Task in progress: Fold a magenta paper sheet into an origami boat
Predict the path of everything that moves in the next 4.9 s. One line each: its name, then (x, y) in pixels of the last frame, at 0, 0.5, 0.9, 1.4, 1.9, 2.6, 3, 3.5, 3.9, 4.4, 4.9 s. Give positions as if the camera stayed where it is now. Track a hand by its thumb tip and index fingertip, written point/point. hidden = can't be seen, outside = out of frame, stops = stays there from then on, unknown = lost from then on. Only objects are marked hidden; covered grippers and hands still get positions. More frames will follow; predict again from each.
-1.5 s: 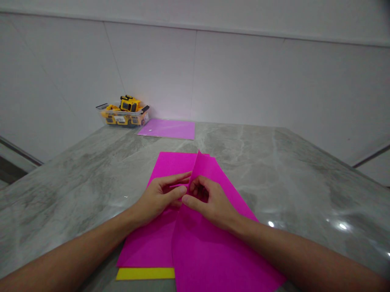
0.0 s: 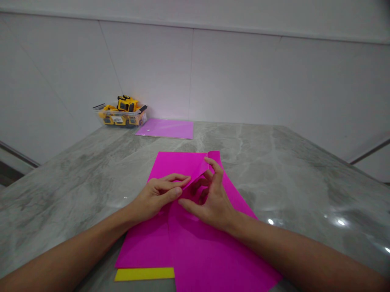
magenta paper sheet: (218, 231) (215, 230) (225, 223) (203, 194) (203, 178) (213, 170) (215, 175) (216, 178) (215, 178) (215, 177) (200, 149)
stack of colored paper: (172, 203) (172, 203) (132, 201) (83, 200) (87, 195) stops
left hand: (183, 191)/(194, 190) (201, 228)/(213, 206) unknown
right hand: (181, 200)/(203, 162) (225, 146)/(226, 151) (228, 148)/(228, 154) (234, 148)/(233, 152) (236, 156)/(236, 149) (198, 177)/(203, 186) (192, 193)/(188, 186) (193, 197)/(190, 189) (192, 198)/(189, 189) (189, 200)/(188, 188) (230, 150)/(228, 161)

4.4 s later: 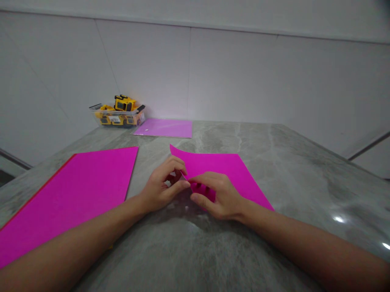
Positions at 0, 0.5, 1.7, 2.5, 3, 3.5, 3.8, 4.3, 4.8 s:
magenta paper sheet: (216, 174) (200, 146) (220, 148) (264, 70) (220, 179) (204, 170) (183, 176) (202, 181) (208, 183)
left hand: (189, 181)/(186, 179) (165, 148)/(154, 135) (178, 159)/(179, 166) (164, 150)/(165, 146) (196, 216)/(207, 200) (198, 202)/(202, 180) (184, 190)/(195, 182) (190, 207)/(183, 174) (192, 192)/(184, 176)
right hand: (190, 198)/(189, 186) (231, 146)/(229, 158) (261, 117)/(265, 112) (280, 105)/(283, 106) unknown

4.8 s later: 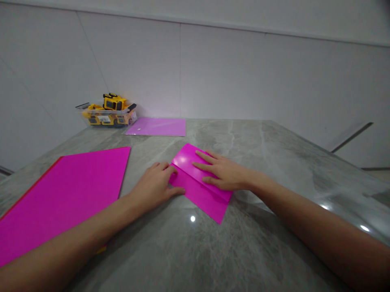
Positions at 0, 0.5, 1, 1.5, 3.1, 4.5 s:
magenta paper sheet: (201, 180) (202, 181) (205, 184) (194, 204) (200, 194) (211, 189)
left hand: (186, 190)/(177, 175) (186, 191)/(180, 163) (186, 186)/(179, 159) (180, 177)/(172, 154) (160, 155)/(164, 147) (202, 192)/(202, 171)
right hand: (203, 180)/(190, 164) (202, 178)/(191, 161) (203, 170)/(195, 155) unknown

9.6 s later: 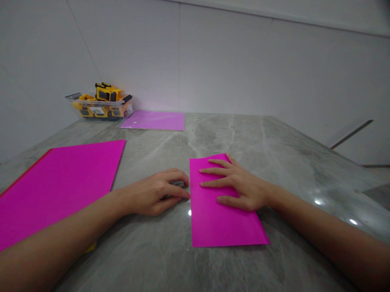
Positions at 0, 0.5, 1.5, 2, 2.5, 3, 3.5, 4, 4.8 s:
magenta paper sheet: (221, 198) (220, 198) (220, 198) (220, 198) (220, 198) (220, 199) (221, 200) (220, 205) (182, 173)
left hand: (180, 198)/(195, 201) (179, 198)/(195, 202) (180, 199)/(195, 202) (178, 198)/(195, 202) (178, 198)/(194, 202) (202, 223)/(203, 200) (201, 222)/(202, 201) (199, 222)/(199, 204) (201, 211)/(198, 212)

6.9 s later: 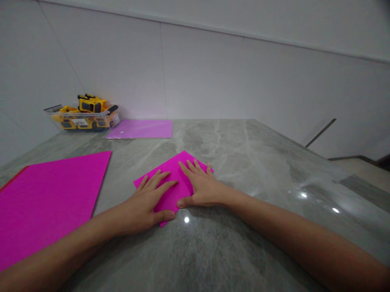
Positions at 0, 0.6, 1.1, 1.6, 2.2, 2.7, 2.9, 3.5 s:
magenta paper sheet: (174, 182) (169, 183) (165, 185) (165, 185) (171, 182) (175, 218) (177, 219) (174, 220)
left hand: (176, 213)/(176, 182) (184, 215)/(176, 184) (187, 217)/(174, 189) (188, 218)/(175, 189) (189, 222)/(180, 192) (188, 223)/(186, 188) (187, 226)/(184, 188) (186, 228)/(184, 188)
right hand: (175, 206)/(181, 163) (192, 174)/(206, 147) (180, 201)/(193, 157) (187, 169)/(203, 146) (184, 151)/(206, 139) (180, 168)/(196, 149) (184, 169)/(192, 150) (189, 175)/(189, 178)

